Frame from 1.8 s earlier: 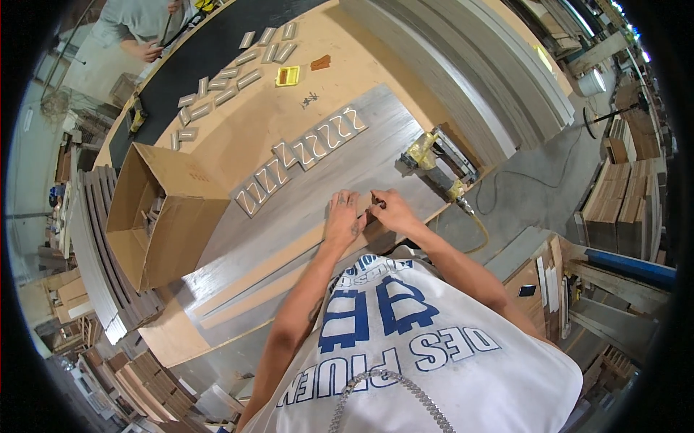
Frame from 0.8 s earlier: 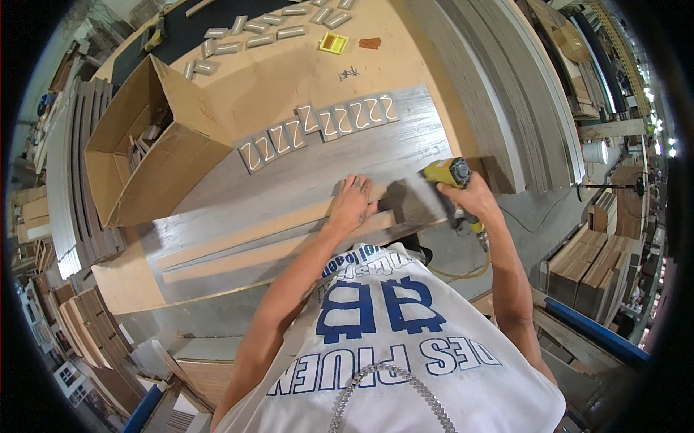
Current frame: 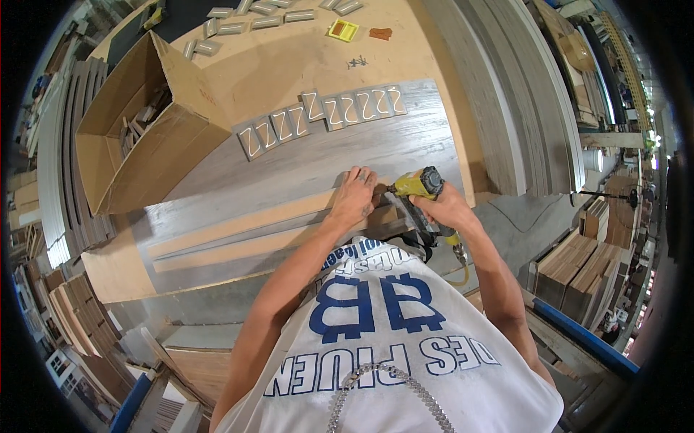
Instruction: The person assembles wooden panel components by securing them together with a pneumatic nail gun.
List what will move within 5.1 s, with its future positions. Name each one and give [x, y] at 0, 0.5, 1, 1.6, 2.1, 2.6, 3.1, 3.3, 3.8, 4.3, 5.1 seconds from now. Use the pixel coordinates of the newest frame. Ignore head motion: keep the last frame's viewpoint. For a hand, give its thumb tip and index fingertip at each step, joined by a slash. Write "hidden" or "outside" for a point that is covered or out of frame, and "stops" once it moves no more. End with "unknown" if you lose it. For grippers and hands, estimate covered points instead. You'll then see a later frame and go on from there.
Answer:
yellow pneumatic nail gun: [421, 195] [419, 186] [419, 185] [421, 196] [399, 202] [397, 204] [397, 189] [396, 190] [436, 164] [438, 170] [438, 170]
long grey and tan wooden strip: [266, 219] [263, 218] [262, 217] [263, 217] [257, 220] [257, 218] [254, 220] [254, 221] [271, 221] [240, 246] [213, 307]
long grey and tan wooden strip: [266, 242] [266, 242] [266, 242] [266, 242] [266, 242] [266, 242] [266, 242] [266, 242] [266, 242] [266, 242] [240, 260]
left hand: [374, 199]/[374, 178] [373, 200]/[373, 178] [376, 201]/[372, 179] [359, 206]/[356, 182] [364, 202]/[360, 180] [364, 204]/[360, 180] [366, 202]/[360, 183] [365, 199]/[360, 184] [276, 206]/[278, 196] outside [195, 307]/[199, 294]
right hand: [413, 200]/[418, 203] [409, 190]/[416, 195] [408, 190]/[415, 194] [412, 199]/[416, 203] [391, 208]/[397, 212] [389, 207]/[396, 201] [388, 195]/[396, 201] [387, 196]/[397, 200] [424, 177]/[437, 168] [365, 198]/[346, 180] [372, 255]/[345, 205]

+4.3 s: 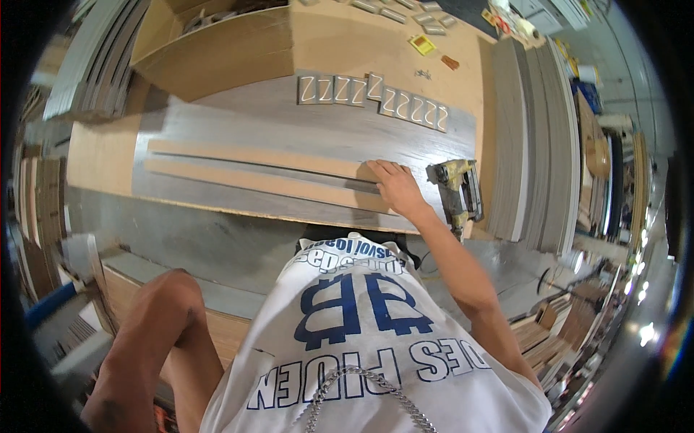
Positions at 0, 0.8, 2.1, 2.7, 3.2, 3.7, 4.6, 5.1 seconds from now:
long grey and tan wooden strip: [269, 158] [226, 188] [116, 262] [55, 168] [63, 159] [65, 141] [123, 52] [150, 55]
long grey and tan wooden strip: [267, 183] [245, 184] [194, 208] [114, 157] [117, 148] [118, 134] [162, 36] [134, 30]
left hand: [59, 339]/[66, 360] [176, 206]/[185, 197] [86, 119]/[116, 97] [64, 85]/[83, 76] [72, 76]/[88, 70] [91, 50]/[112, 46] [126, 114]/[146, 122] [143, 128]/[154, 137]
right hand: [381, 187]/[373, 163] [376, 234]/[369, 179] [289, 343]/[303, 325] [192, 311]/[202, 296] [187, 308]/[201, 290] [150, 281]/[170, 269] [124, 99]/[145, 105] [104, 73]/[112, 90]

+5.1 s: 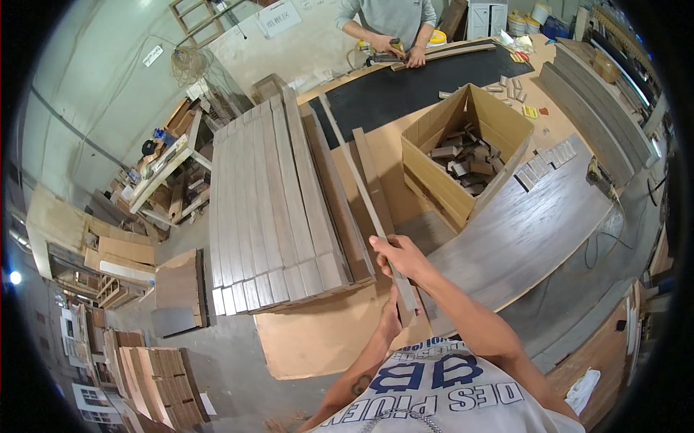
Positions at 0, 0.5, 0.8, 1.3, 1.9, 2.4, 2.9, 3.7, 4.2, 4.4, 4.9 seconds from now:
long grey and tan wooden strip: [382, 214] [380, 210] [384, 225] [387, 223] [367, 206] [324, 191] [337, 198] hidden hidden hidden hidden
long grey and tan wooden strip: [362, 189] [345, 190] [338, 191] [338, 198] [341, 200] [341, 200] [341, 200] hidden hidden hidden hidden
left hand: [394, 289]/[409, 291] [393, 288]/[412, 292] [391, 289]/[412, 293] [395, 289]/[415, 292] [386, 291]/[399, 290] [364, 280]/[381, 277] [365, 271]/[373, 272] [553, 263]/[548, 267] [552, 221]/[549, 225] [548, 225]/[545, 229] [602, 201]/[599, 205]
right hand: [372, 239]/[377, 257] [343, 228]/[362, 232] [337, 222]/[354, 219] [355, 230]/[355, 219] [363, 228]/[368, 222] [322, 195]/[333, 186] [434, 267]/[430, 260] [601, 269]/[598, 268] [623, 184]/[628, 178] [619, 178]/[626, 170] [624, 184]/[628, 176]

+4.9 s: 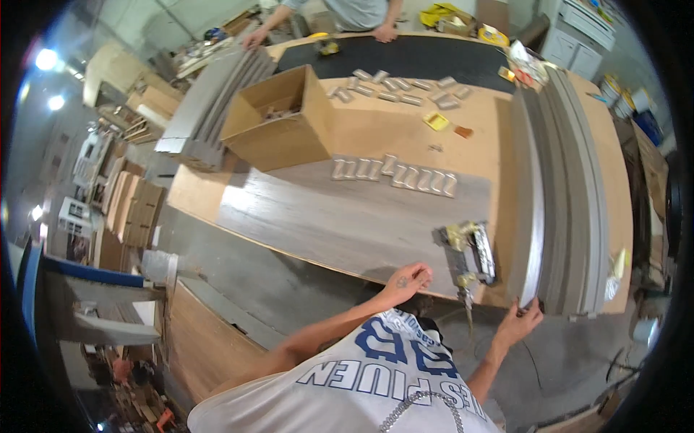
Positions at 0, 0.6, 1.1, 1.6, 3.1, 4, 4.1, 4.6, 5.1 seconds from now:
long grey and tan wooden strip: [531, 195] [538, 211] [497, 252] [342, 241] [339, 234] [341, 232] [341, 232] [342, 240] [341, 240]
long grey and tan wooden strip: [539, 195] [546, 212] [506, 252] [337, 245] [333, 238] [332, 245] [333, 245] [334, 250] [336, 253]
left hand: [426, 270]/[429, 274] [520, 259]/[513, 269] [479, 188]/[495, 193] [300, 207]/[309, 210] [243, 203]/[238, 201] [242, 209]/[235, 206] [241, 208]/[234, 207] [241, 213]/[230, 212] [284, 230]/[279, 218]
right hand: [520, 302]/[538, 299] [510, 316]/[531, 314] [485, 411]/[480, 400] [430, 295]/[435, 272] [426, 264]/[449, 255] [434, 259]/[453, 252] [434, 259]/[454, 252] [430, 257]/[447, 254] [448, 263]/[463, 246]

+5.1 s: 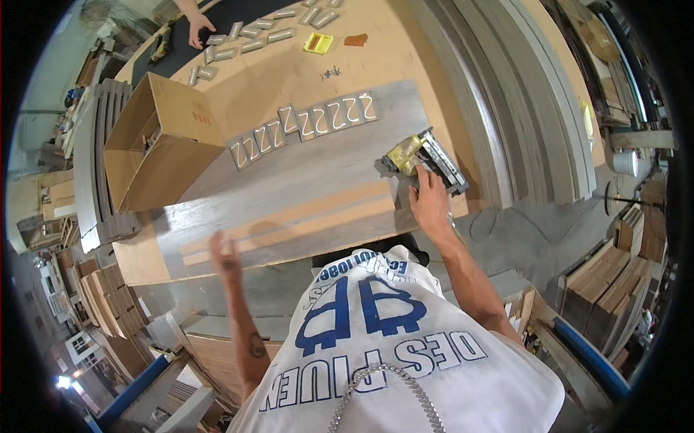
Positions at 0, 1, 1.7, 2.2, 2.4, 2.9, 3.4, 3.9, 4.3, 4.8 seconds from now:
long grey and tan wooden strip: [291, 215] [278, 208] [286, 205] [286, 205] [286, 205] [286, 205] [286, 205] [284, 207] [281, 210] [277, 212]
small glued wooden block: [368, 107] [373, 107] [395, 122] [392, 207] [393, 207] [392, 207] [387, 209] [395, 208] stops
small glued wooden block: [352, 110] [352, 110] [352, 110] [352, 110] [352, 110] [352, 110] [352, 110] [352, 110] [361, 106] [387, 178]
left hand: [231, 242]/[220, 232] [351, 221]/[348, 194] [365, 221]/[358, 200] [358, 234]/[355, 207] [360, 231]/[356, 205] [361, 229]/[356, 205] [361, 229]/[355, 206] [358, 215]/[348, 190] [355, 197]/[348, 175] [348, 205]/[345, 180]
right hand: [413, 191]/[422, 167] [380, 125]/[391, 111] [405, 145]/[416, 129] [402, 215]/[394, 196] [398, 215]/[391, 197] [397, 219]/[390, 198] [396, 218]/[388, 198] [379, 146]/[383, 127] [366, 125]/[378, 114] [393, 192]/[389, 171]

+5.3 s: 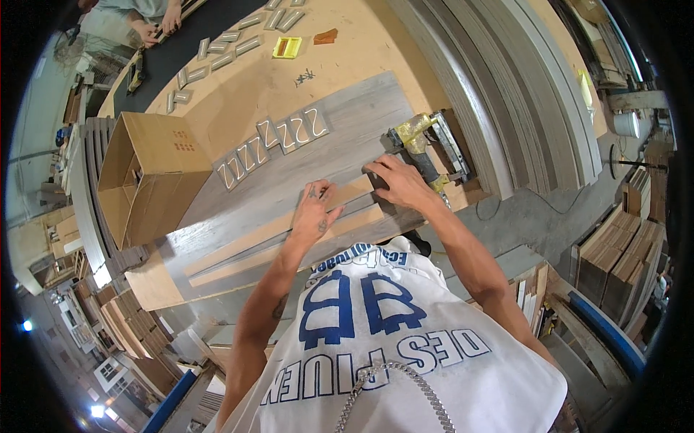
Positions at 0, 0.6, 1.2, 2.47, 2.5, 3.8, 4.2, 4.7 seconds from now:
left hand: [341, 209]/[335, 186] [339, 211]/[333, 187] [338, 209]/[332, 186] [340, 210]/[332, 186] [341, 210]/[331, 186] [357, 227]/[342, 180] stops
right hand: [380, 191]/[371, 168] [380, 193]/[367, 171] [376, 194]/[367, 173] [378, 193]/[367, 175] [378, 193]/[367, 175] [375, 214]/[375, 164] [377, 217]/[385, 178] [377, 217]/[386, 181]

